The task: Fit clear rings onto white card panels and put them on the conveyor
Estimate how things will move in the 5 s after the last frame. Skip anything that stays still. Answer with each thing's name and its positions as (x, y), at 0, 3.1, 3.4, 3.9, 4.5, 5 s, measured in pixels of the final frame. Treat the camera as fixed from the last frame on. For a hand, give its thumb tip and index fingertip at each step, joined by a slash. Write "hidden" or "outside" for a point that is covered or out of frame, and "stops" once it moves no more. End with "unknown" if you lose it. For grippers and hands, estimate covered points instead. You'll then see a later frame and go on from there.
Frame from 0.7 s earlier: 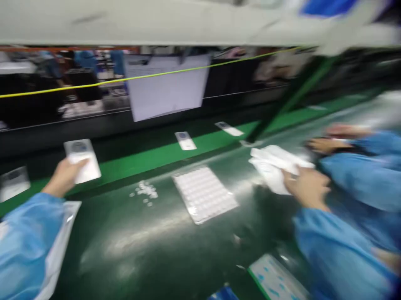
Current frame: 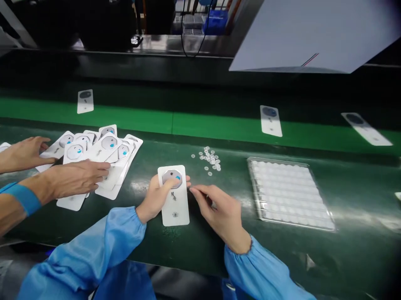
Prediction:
white card panel: (174, 196) (172, 205) (174, 207) (174, 206) (174, 202) (178, 203)
left hand: (181, 178)/(185, 178) (182, 190)/(180, 196) (179, 188)/(175, 198) (175, 183)/(180, 192) (176, 178)/(187, 181) (177, 181)/(187, 177)
right hand: (190, 193)/(187, 195) (192, 195)/(183, 191) (187, 191)/(180, 190) (197, 186)/(196, 193) (364, 296)/(354, 289) (212, 200)/(205, 192)

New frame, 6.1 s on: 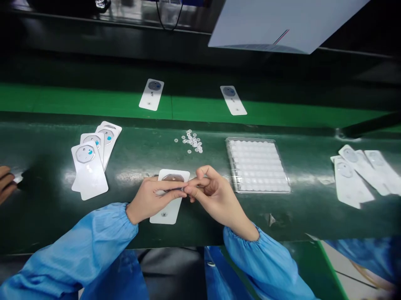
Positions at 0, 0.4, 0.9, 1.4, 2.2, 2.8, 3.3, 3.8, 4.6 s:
white card panel: (169, 197) (167, 195) (170, 193) (169, 193) (146, 160) (140, 84) stops
white card panel: (152, 94) (152, 94) (152, 94) (152, 94) (152, 94) (104, 75) (157, 176) (156, 177) (162, 178)
small clear ring: (185, 188) (182, 188) (178, 178) (177, 178) hidden hidden hidden hidden hidden
left hand: (186, 193)/(188, 185) (185, 192)/(184, 184) (179, 188)/(161, 150) (177, 188)/(158, 151) (147, 133)/(137, 123) (131, 78)/(130, 79) (163, 157)/(159, 150) (163, 162)/(159, 151) (166, 164)/(167, 152)
right hand: (186, 187)/(199, 182) (184, 187)/(184, 195) (180, 180)/(179, 186) (175, 181)/(180, 181) (158, 167)/(154, 167) (164, 139)/(162, 140) (166, 181)/(166, 192) (167, 183)/(166, 181) (174, 167)/(169, 162)

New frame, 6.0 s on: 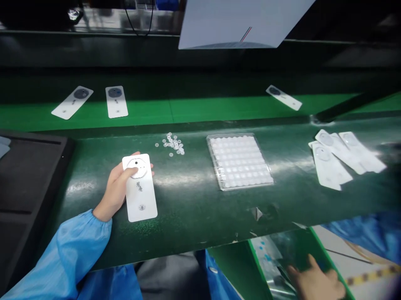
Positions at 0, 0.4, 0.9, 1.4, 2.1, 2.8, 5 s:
white card panel: (140, 187) (140, 188) (139, 185) (144, 187) (133, 196) (131, 194) (76, 97)
small clear ring: hidden (171, 155) (176, 237) (167, 216) (155, 185) (151, 178) hidden
left hand: (141, 167)/(138, 152) (141, 167)/(138, 152) (142, 168)/(124, 145) (146, 172)/(152, 163) (157, 190)/(161, 183) (155, 187)/(133, 148) unknown

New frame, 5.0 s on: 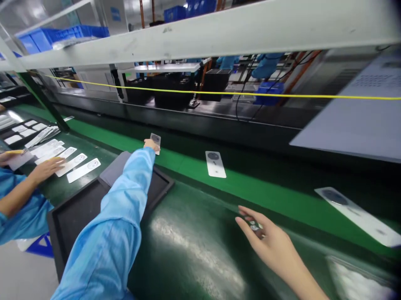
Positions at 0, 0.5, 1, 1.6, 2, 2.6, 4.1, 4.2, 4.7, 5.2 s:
small clear ring: hidden hidden hidden hidden hidden hidden (260, 264) (259, 265) (260, 268) (261, 272)
right hand: (238, 219)/(237, 209) (243, 272)/(236, 279) (262, 269)/(254, 272) (258, 266)/(249, 258) (260, 264)/(250, 265) unknown

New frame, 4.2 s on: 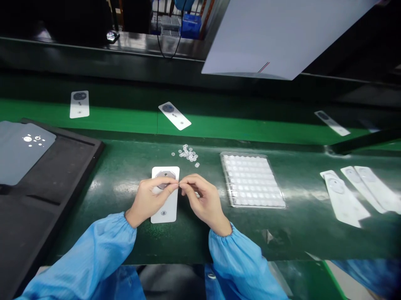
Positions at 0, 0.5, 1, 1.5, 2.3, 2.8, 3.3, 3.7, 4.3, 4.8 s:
white card panel: (165, 194) (165, 195) (164, 197) (163, 196) (165, 193) (164, 193) (164, 193) (164, 193) (170, 120) (156, 112)
white card panel: (175, 116) (175, 116) (175, 116) (175, 116) (175, 116) (175, 116) (175, 116) (175, 116) (175, 116) (129, 110)
small clear ring: (179, 183) (180, 185) (180, 188) (179, 189) (175, 180) (173, 178) (172, 180) hidden hidden hidden
left hand: (177, 186)/(179, 184) (177, 187)/(178, 187) (177, 191)/(181, 188) (177, 192)/(181, 187) (174, 186)/(150, 154) (174, 187)/(149, 156) (172, 188)/(151, 157) (171, 181)/(159, 160) (136, 118)/(114, 106) unknown
right hand: (182, 183)/(179, 188) (183, 186)/(179, 190) (183, 188)/(180, 192) (178, 188)/(180, 196) (176, 182)/(174, 184) (175, 181)/(172, 184) (171, 181)/(176, 188) (175, 180)/(169, 179) (177, 129)/(177, 129) (191, 151)/(187, 147)

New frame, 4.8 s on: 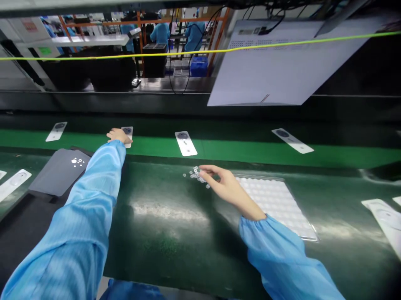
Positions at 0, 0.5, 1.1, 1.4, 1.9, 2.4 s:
white card panel: (131, 139) (120, 135) (105, 129) (190, 189) (189, 211) (184, 206)
right hand: (201, 172)/(198, 169) (213, 187)/(207, 184) (200, 190)/(196, 188) (183, 187)/(177, 185) (184, 211)/(181, 212) (189, 205)/(189, 211)

